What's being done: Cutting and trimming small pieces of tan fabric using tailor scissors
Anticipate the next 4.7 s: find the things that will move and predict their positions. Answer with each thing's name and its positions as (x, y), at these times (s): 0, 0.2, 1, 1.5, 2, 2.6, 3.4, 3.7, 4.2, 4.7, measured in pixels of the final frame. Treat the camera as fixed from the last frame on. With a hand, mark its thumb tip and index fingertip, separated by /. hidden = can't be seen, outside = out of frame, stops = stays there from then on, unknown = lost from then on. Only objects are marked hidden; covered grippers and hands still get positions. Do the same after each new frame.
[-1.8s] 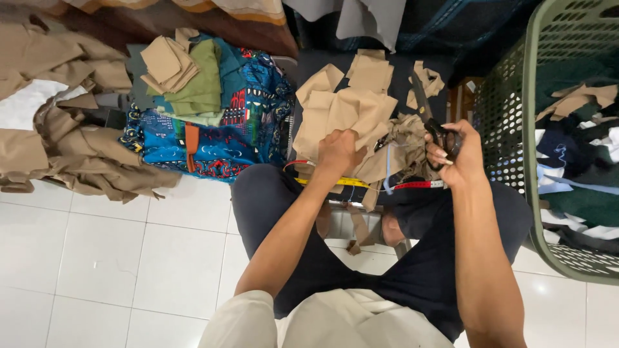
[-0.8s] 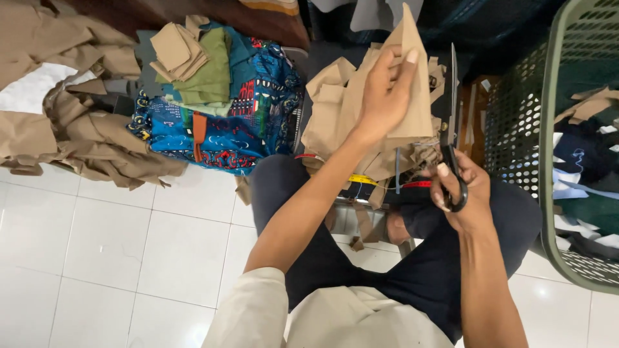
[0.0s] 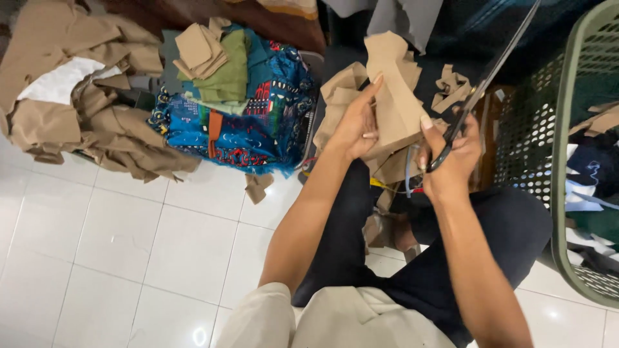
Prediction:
black-handled tailor scissors: (470, 104) (489, 72) (488, 73) (463, 155) (439, 178) (442, 173) (439, 170) (452, 183) (513, 94) (521, 66)
large tan fabric piece: (395, 102) (409, 92) (421, 90) (391, 86) (392, 83) (399, 86) (399, 84) (393, 82) (423, 85) (423, 118)
left hand: (380, 79)/(391, 86) (390, 58)/(383, 105) (396, 60)/(414, 55) (376, 68)/(386, 60) (379, 83)/(383, 56) (384, 112)/(389, 73) (389, 115)/(394, 73) (386, 100)/(388, 59) (446, 108)/(429, 86) (387, 134)/(375, 160)
right hand: (425, 121)/(452, 112) (445, 98)/(474, 85) (449, 111)/(476, 86) (458, 192)/(451, 162) (440, 211)/(429, 187) (447, 207)/(432, 182) (444, 200)/(426, 176) (461, 227)/(444, 196) (467, 122)/(491, 111) (479, 99)/(500, 70)

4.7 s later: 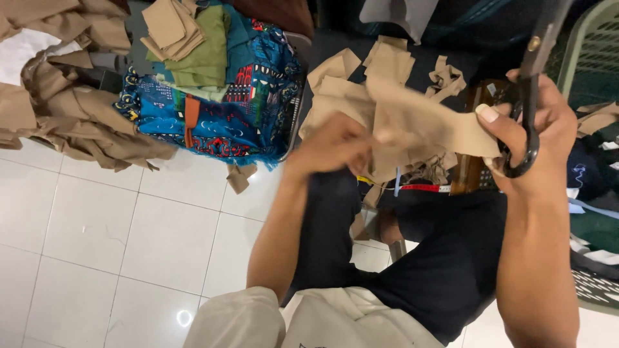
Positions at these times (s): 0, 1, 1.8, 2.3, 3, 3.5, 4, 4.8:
black-handled tailor scissors: (531, 72) (540, 34) (496, 35) (474, 41) (469, 78) (477, 79) (497, 76) (460, 80)
large tan fabric piece: (421, 124) (433, 106) (418, 111) (401, 134) (380, 111) (398, 126) (390, 113) (378, 104)
left hand: (382, 140)/(368, 166) (366, 108)/(384, 93) (367, 166)/(397, 99) (429, 122)/(428, 110) (390, 43)/(364, 63) (417, 148)/(423, 53) (390, 102)/(410, 78) (371, 72)/(353, 37)
right hand: (483, 107)/(507, 74) (515, 63)/(509, 28) (469, 66)/(476, 36) (462, 62)/(454, 46) (427, 126)/(451, 86) (435, 117)/(459, 92) (449, 103)/(485, 86) (424, 123)/(452, 97)

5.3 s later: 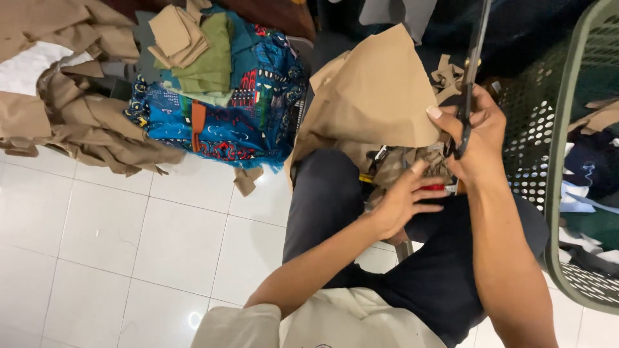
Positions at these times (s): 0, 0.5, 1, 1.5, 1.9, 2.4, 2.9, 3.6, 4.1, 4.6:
black-handled tailor scissors: (471, 72) (482, 75) (471, 76) (458, 68) (446, 71) (492, 72) (414, 109) (426, 106) (461, 94) (473, 98)
large tan fabric piece: (379, 95) (390, 90) (377, 108) (374, 104) (383, 109) (397, 76) (357, 128) (360, 160) (384, 155) (380, 146)
left hand: (419, 162)/(430, 164) (393, 113)/(370, 97) (404, 125)/(402, 135) (371, 140)/(371, 152) (380, 87)/(370, 38) (350, 48)/(359, 36) (332, 117)/(335, 100) (312, 138)/(314, 148) (380, 92)/(387, 91) (373, 75)/(383, 71)
right hand: (433, 108)/(455, 85) (440, 104)/(462, 88) (427, 111)/(468, 86) (422, 109)/(459, 79) (417, 113)/(451, 77) (448, 104)/(488, 84) (391, 123)/(407, 115) (398, 146)/(414, 117) (427, 139)/(439, 111) (435, 137)/(456, 113)

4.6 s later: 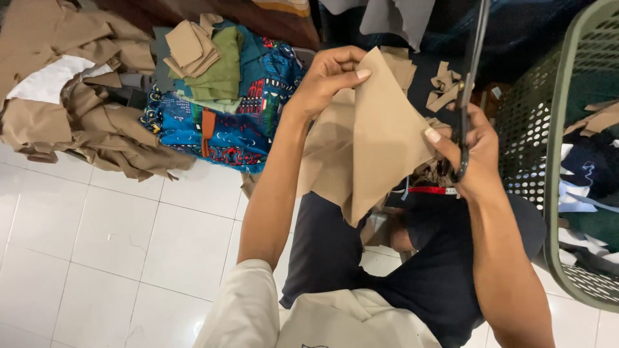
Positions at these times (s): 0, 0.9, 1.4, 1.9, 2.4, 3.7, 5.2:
black-handled tailor scissors: (465, 95) (423, 104) (381, 124) (450, 87) (441, 88) (420, 99) (432, 115)
large tan fabric piece: (377, 140) (359, 151) (346, 166) (381, 134) (380, 146) (355, 143) (360, 151)
left hand: (369, 72)/(378, 69) (343, 90)/(331, 82) (343, 124)/(346, 133) (352, 98)/(360, 98) (378, 107)/(371, 81) (344, 161)/(350, 137) (363, 159)/(367, 127)
right hand: (430, 132)/(450, 110) (385, 146)/(409, 118) (361, 159)/(379, 133) (413, 113)/(431, 98) (400, 108)/(423, 94) (383, 118)/(409, 103) (398, 144)/(418, 127)

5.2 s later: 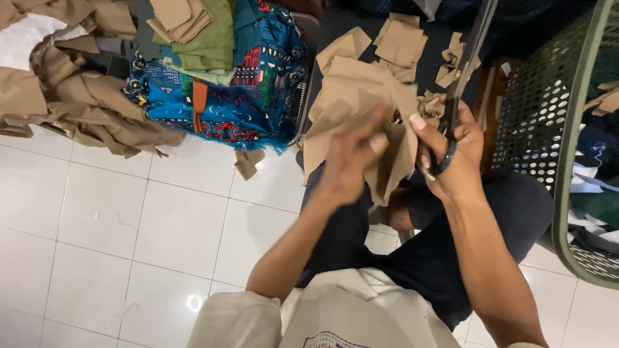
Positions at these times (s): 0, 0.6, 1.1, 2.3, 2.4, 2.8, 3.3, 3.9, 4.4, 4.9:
black-handled tailor scissors: (458, 92) (462, 81) (461, 87) (457, 62) (455, 63) (478, 64) (520, 63) (469, 78) (419, 99) (420, 148)
large tan fabric piece: (377, 130) (388, 152) (393, 155) (377, 129) (378, 129) (384, 104) (386, 102) (380, 125) (374, 119) (380, 105)
left hand: (386, 139)/(386, 103) (372, 125)/(392, 84) (382, 122)/(399, 109) (405, 74)/(409, 75) (408, 72)/(411, 71) (389, 11)/(392, 18) (383, 12)/(387, 19) (378, 37)/(364, 64) (372, 95)/(374, 107) (375, 81)/(382, 68)
right hand: (419, 123)/(440, 104) (425, 123)/(429, 94) (432, 123)/(432, 92) (419, 107)/(454, 70) (414, 111)/(453, 69) (442, 110)/(475, 69) (457, 96)/(513, 68) (422, 114)/(465, 83) (385, 133)/(421, 102) (404, 177)/(410, 149)

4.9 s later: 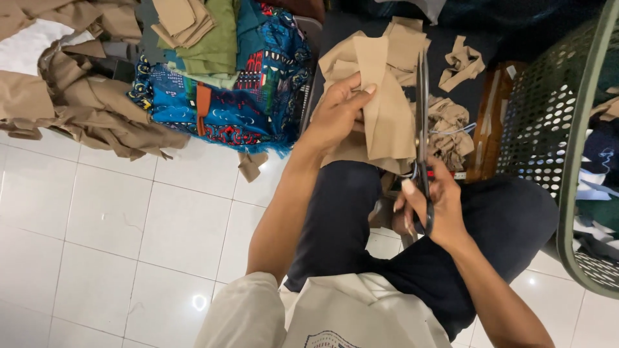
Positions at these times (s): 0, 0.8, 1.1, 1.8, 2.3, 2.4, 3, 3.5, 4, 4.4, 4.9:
black-handled tailor scissors: (422, 155) (417, 184) (419, 183) (417, 172) (415, 168) (414, 165) (408, 161) (405, 158) stops
large tan fabric piece: (382, 111) (403, 96) (408, 90) stops
left hand: (376, 88)/(384, 74) (392, 89)/(385, 39) (396, 85)/(390, 31) (385, 79)/(385, 35) (352, 51)/(385, 40) (351, 49)/(387, 38) (345, 51)/(383, 41) stops
right hand: (406, 183)/(412, 155) (406, 227)/(408, 195) (408, 224)/(410, 192) (399, 217)/(417, 184) (395, 204)/(428, 176) (394, 198)/(427, 173) (383, 194)/(423, 169) (381, 191)/(419, 167) (384, 191)/(419, 166) (392, 202)/(421, 167) (389, 194)/(421, 167)

